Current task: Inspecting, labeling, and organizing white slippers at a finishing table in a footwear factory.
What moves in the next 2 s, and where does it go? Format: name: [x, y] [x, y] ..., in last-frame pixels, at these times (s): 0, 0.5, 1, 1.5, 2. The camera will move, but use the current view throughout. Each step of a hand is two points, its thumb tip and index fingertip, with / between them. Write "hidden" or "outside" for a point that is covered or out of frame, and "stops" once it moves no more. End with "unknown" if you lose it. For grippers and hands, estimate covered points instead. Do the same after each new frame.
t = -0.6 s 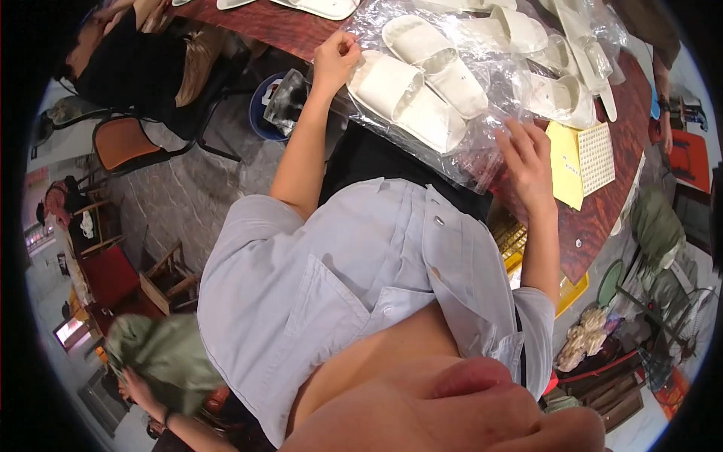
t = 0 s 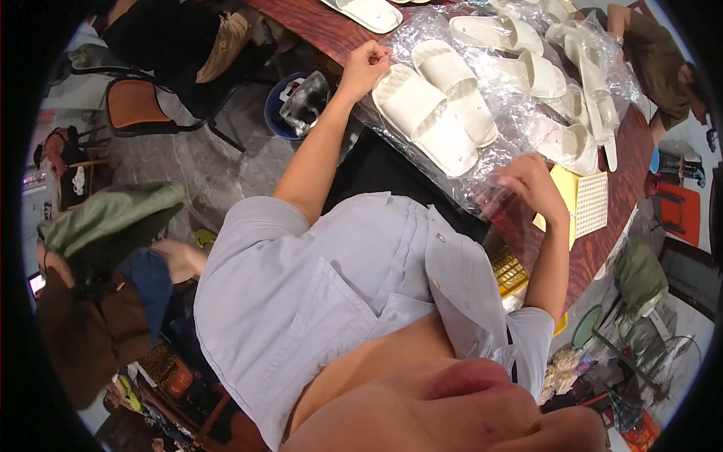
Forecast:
left hand: [389, 62]/[383, 62] [389, 62]/[398, 43] [390, 67]/[407, 50] stops
right hand: [506, 176]/[501, 172] [511, 195]/[492, 166] [501, 166]/[481, 147] [470, 131]/[449, 88] [447, 107]/[432, 67]

